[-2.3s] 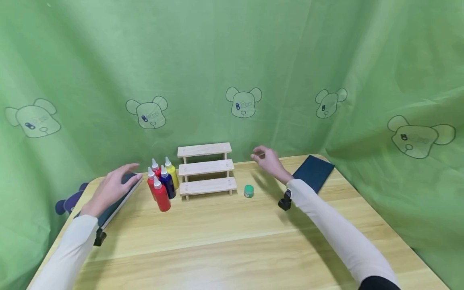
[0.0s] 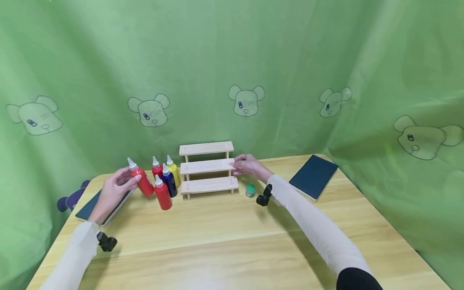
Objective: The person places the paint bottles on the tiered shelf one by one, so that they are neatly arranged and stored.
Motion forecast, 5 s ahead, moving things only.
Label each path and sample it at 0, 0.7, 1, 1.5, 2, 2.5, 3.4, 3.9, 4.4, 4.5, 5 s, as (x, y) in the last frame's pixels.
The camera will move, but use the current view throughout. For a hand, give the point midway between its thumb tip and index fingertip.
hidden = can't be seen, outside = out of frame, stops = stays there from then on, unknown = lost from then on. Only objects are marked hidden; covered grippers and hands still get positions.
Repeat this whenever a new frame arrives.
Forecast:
red paint bottle: (142, 180) (142, 144) (157, 136) (182, 133) (212, 133) (215, 134) stops
left hand: (151, 172) (153, 134) (168, 126) (194, 122) (224, 124) (228, 125) (230, 127) (219, 124) (206, 133) (203, 135) (180, 144)

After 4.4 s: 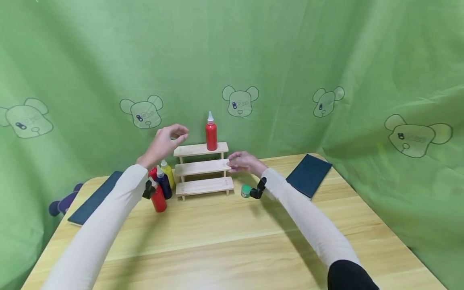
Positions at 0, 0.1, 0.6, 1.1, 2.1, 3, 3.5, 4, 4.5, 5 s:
red paint bottle: (158, 198) (158, 198) (158, 198) (158, 198) (157, 196) (156, 193) (158, 178) (166, 158) (175, 145) (181, 138)
left hand: (200, 134) (197, 136) (174, 145) (164, 161) (169, 189) (168, 187) (167, 169) (176, 151) (186, 138) (194, 131)

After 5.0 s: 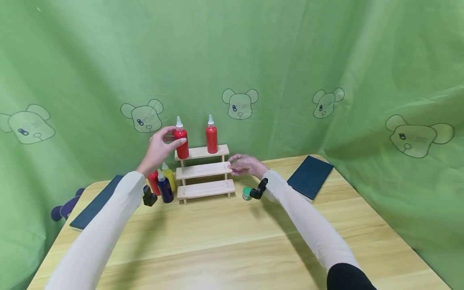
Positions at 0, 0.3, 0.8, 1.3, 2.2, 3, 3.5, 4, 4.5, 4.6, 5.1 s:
red paint bottle: (181, 141) (183, 140) (188, 142) stops
left hand: (194, 134) (196, 133) (200, 134) (203, 133) (203, 134) (186, 140) (171, 142) (169, 158) (173, 173) (174, 175) (176, 181)

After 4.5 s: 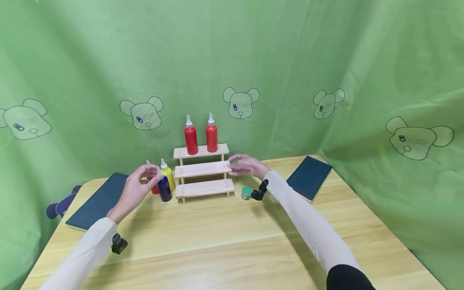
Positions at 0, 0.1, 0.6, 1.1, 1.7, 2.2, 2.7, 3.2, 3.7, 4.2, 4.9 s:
blue paint bottle: (164, 188) (164, 188) (164, 187) (165, 188) (165, 186) (171, 176) (182, 166) (193, 160) (202, 156) (208, 157) (211, 157)
left hand: (172, 172) (173, 174) (175, 180) (176, 182) (173, 177) (182, 166) (193, 155) (205, 148) (213, 147) (220, 147) (225, 150)

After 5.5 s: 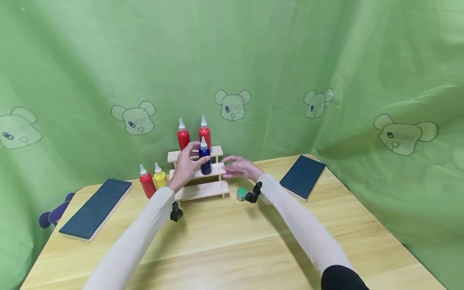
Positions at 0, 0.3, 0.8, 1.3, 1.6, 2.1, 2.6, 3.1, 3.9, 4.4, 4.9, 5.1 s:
red paint bottle: (148, 184) (148, 184) (148, 184) (148, 184) (148, 184) (148, 184) (148, 184) (145, 184) (144, 186) (131, 173) (144, 162) (149, 158)
left hand: (218, 151) (216, 150) (200, 150) (173, 154) (163, 158) (157, 165) (158, 173) (160, 176) (157, 177) (148, 165) (159, 153) (163, 150)

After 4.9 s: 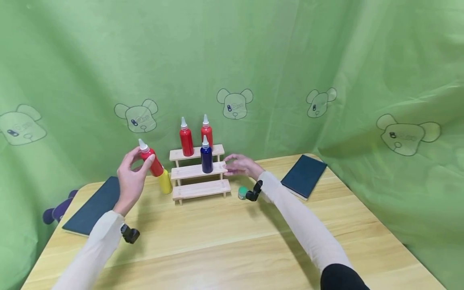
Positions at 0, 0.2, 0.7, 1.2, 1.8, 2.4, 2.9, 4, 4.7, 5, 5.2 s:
red paint bottle: (152, 160) (155, 157) (170, 155) (179, 156) (189, 160) stops
left hand: (162, 152) (166, 149) (180, 145) (191, 145) (201, 151) (201, 151) (201, 152) (201, 154) (184, 152) (174, 153) (167, 154)

